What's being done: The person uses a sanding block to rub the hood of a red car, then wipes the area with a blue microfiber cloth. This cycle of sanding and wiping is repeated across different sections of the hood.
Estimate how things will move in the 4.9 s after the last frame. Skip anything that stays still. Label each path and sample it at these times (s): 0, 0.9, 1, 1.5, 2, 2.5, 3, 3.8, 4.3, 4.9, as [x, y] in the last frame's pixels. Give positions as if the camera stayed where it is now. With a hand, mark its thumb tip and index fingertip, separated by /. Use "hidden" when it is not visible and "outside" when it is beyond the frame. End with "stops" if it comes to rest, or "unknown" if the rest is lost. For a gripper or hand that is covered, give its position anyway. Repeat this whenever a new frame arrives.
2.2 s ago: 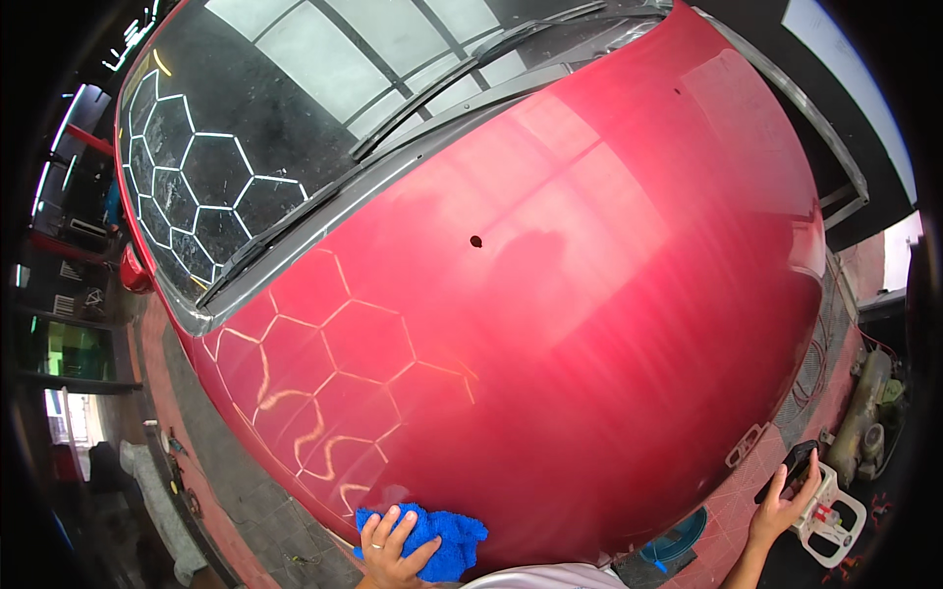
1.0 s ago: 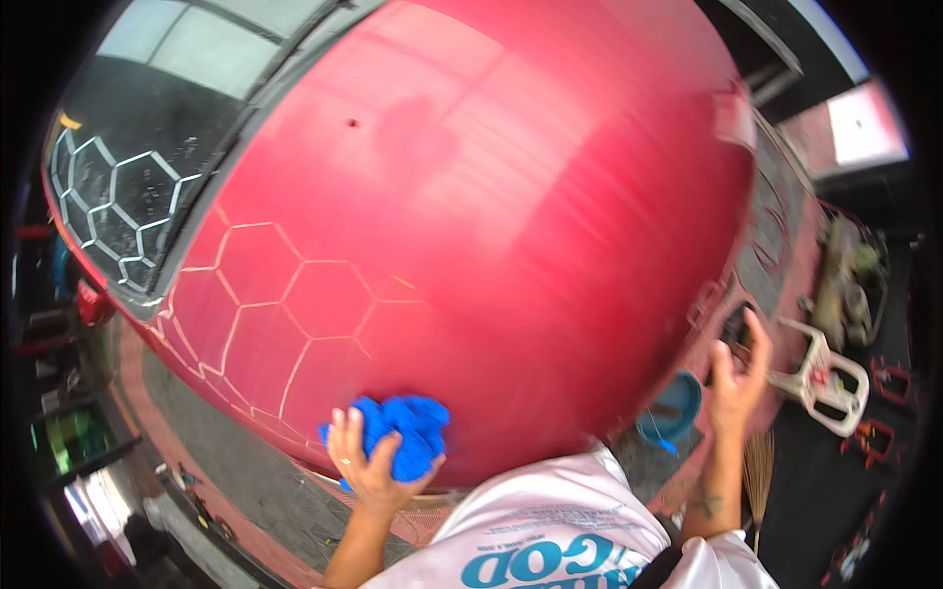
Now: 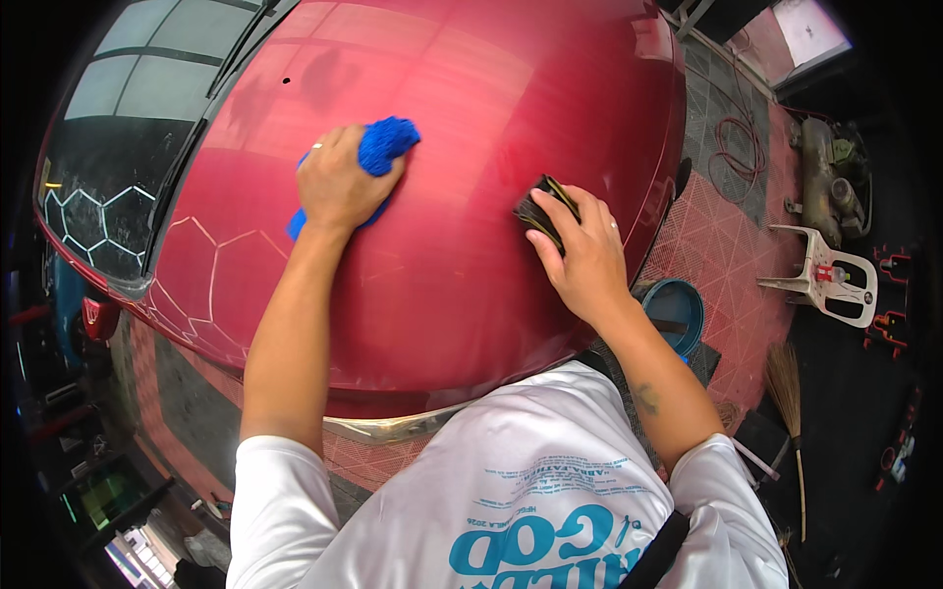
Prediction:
blue microfiber cloth: [368, 159] [314, 166] [308, 169] [289, 303] [234, 331] [334, 303] [371, 290] [288, 273] [295, 261] [316, 190]
black sanding block: [547, 214] [680, 321] [689, 343] [681, 336] [656, 326] [706, 333] [747, 451] [751, 494] [696, 342] [512, 195]
left hand: [395, 155]/[367, 136] [328, 165]/[303, 140] [324, 177]/[302, 155] [316, 305]/[273, 293] [262, 333]/[230, 324] [359, 303]/[314, 299] [398, 293]/[356, 273] [314, 273]/[258, 268] [326, 272]/[263, 240] [342, 205]/[295, 168]
right hand: [531, 233]/[538, 192] [692, 308]/[689, 300] [706, 330]/[691, 323] [684, 326]/[676, 329] [655, 322]/[662, 328] [721, 323]/[704, 318] [764, 440]/[752, 439] [768, 488]/[757, 481] [702, 329]/[703, 313] [499, 214]/[508, 178]

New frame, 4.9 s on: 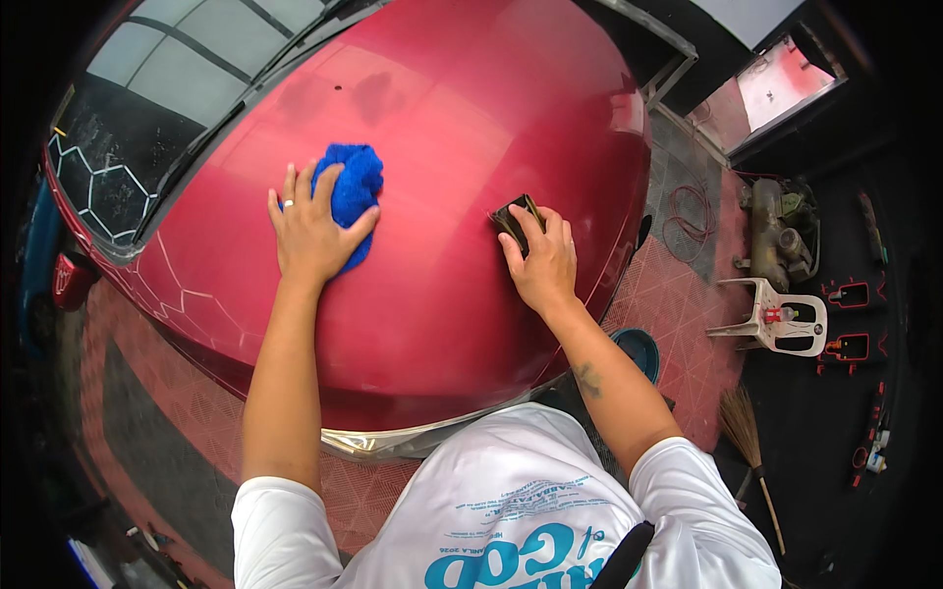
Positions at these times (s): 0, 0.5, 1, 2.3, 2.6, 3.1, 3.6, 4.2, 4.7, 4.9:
left hand: [368, 210]/[334, 165] [371, 190]/[339, 146] stops

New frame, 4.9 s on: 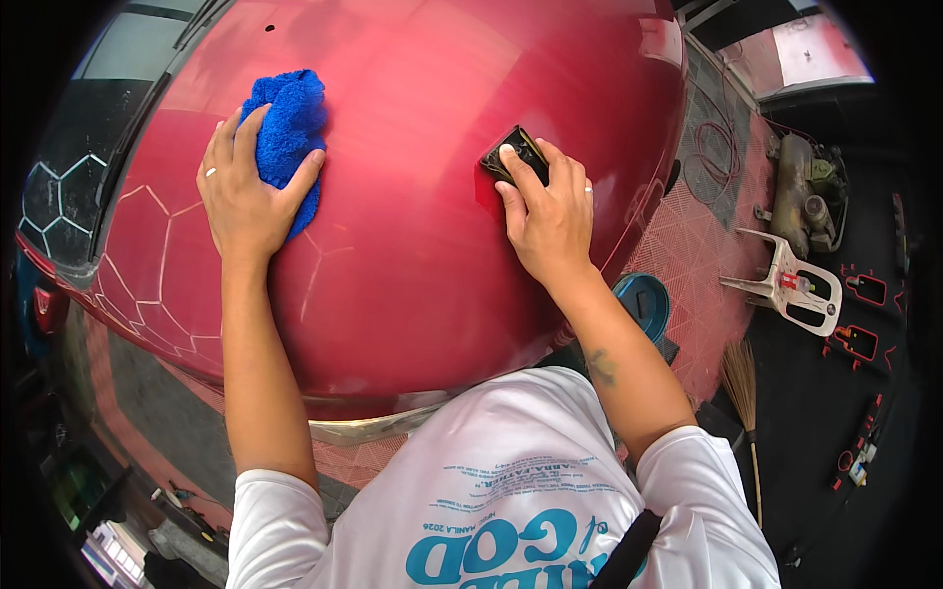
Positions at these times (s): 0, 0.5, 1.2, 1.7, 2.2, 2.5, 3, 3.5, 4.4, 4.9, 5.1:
black sanding block: [516, 162] [521, 187] [512, 165] [516, 196] [516, 159] [509, 165] [507, 186] [515, 183] [517, 162] [515, 178] [511, 192]

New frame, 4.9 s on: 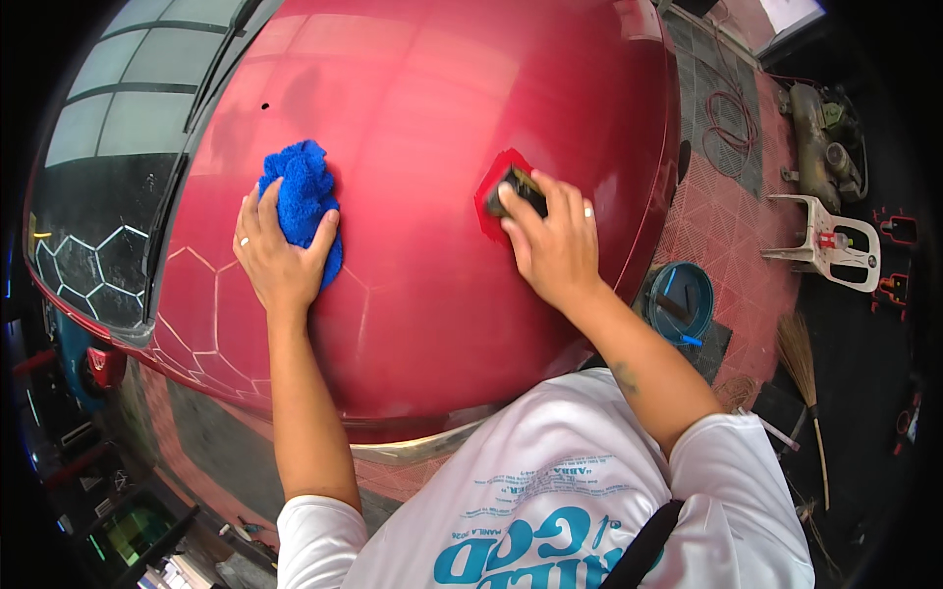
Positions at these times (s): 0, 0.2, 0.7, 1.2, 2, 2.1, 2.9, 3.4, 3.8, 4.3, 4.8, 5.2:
black sanding block: [516, 199] [515, 213] [522, 174] [520, 207] [557, 183] [525, 226] [491, 223] [511, 235] [496, 215] [500, 232] [494, 245] [487, 232]
right hand: [507, 225]/[504, 191] [506, 227]/[502, 192] [515, 214]/[514, 180] [510, 224]/[507, 189] [549, 217]/[558, 168] [531, 249]/[526, 197] [515, 251]/[493, 212] [518, 248]/[498, 214] [514, 250]/[499, 213] [504, 253]/[491, 212] [496, 260]/[484, 218] [494, 258]/[483, 216]

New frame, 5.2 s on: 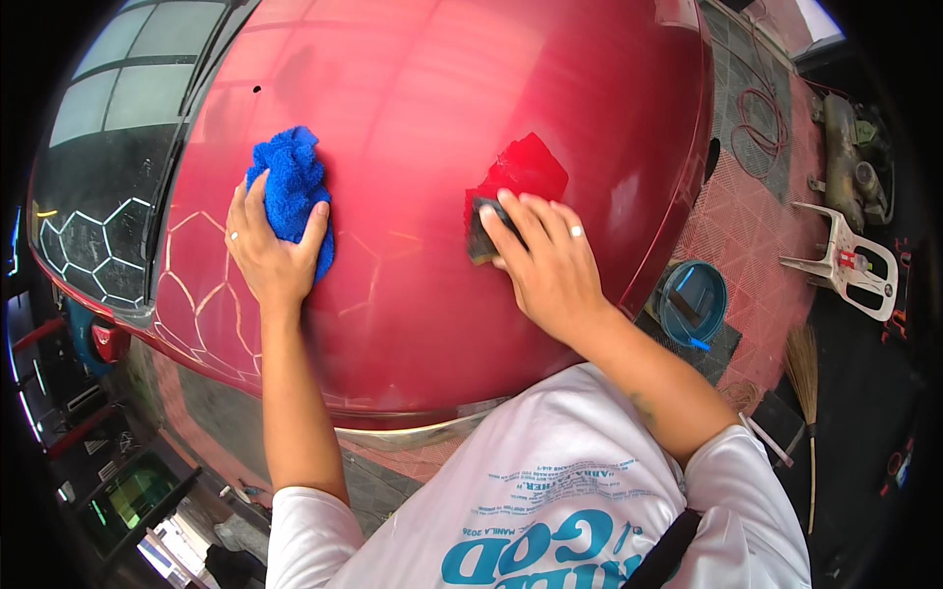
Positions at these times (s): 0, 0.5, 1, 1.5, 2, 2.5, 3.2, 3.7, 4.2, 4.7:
blue microfiber cloth: [292, 191] [295, 191] [297, 189] [300, 187] [302, 187] [302, 189] [283, 219] stops
black sanding block: [492, 230] [541, 177] [587, 217] [530, 208] [527, 177] [533, 205] [623, 172] [645, 211] [625, 197] [528, 191]
left hand: [319, 205]/[263, 172] [321, 201]/[264, 169] [324, 196]/[267, 166] [327, 196]/[270, 165] [330, 194]/[272, 165] [329, 194]/[270, 165] [413, 265]/[387, 216] [516, 267]/[494, 201] [510, 259]/[488, 196] [495, 295]/[485, 243]
right hand: [499, 257]/[489, 213] [534, 208]/[546, 160] [578, 210]/[585, 189] [512, 223]/[522, 187] [509, 208]/[521, 174] [512, 211]/[520, 177] [598, 187]/[620, 155] [629, 214]/[646, 187] [605, 206]/[623, 176] [515, 217]/[525, 174]

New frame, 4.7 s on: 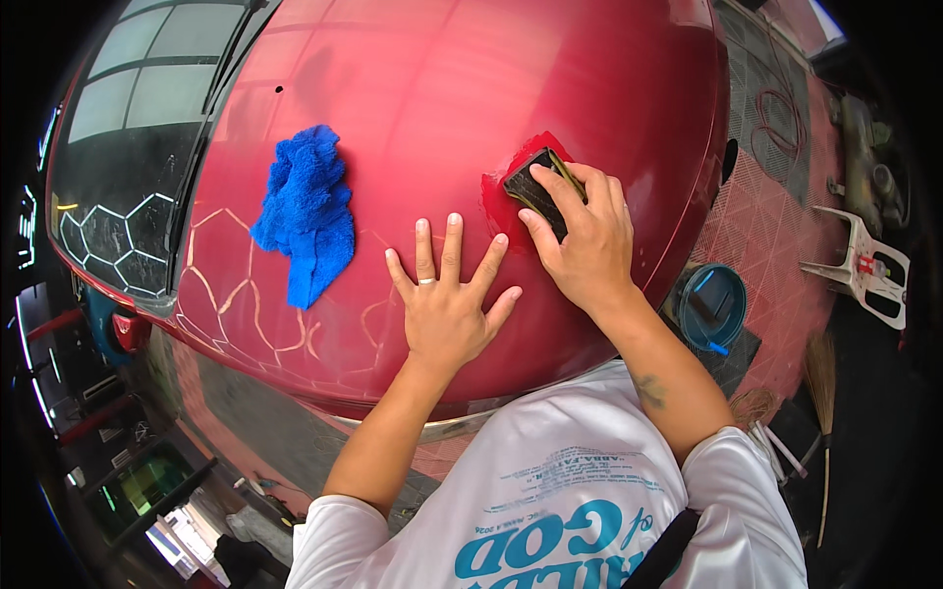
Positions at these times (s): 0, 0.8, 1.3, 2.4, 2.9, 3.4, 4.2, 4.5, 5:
black sanding block: [544, 188] [539, 204] [544, 214] [548, 200] [538, 188] [542, 219] [656, 186] [697, 216] [736, 244]
left hand: [512, 291]/[502, 240] [515, 287]/[507, 237] [518, 288]/[507, 238] [519, 287]/[508, 237] [520, 288]/[509, 238] [519, 288]/[510, 238] [515, 283]/[499, 226] [524, 251]/[508, 191] [492, 247]/[458, 188]
right hand: [531, 214]/[540, 172] [528, 228]/[529, 190] [532, 228]/[531, 190] [536, 229]/[534, 190] [531, 224]/[530, 186] [531, 228]/[526, 191] [637, 205]/[655, 167] [679, 223]/[701, 192] [723, 248]/[743, 223]

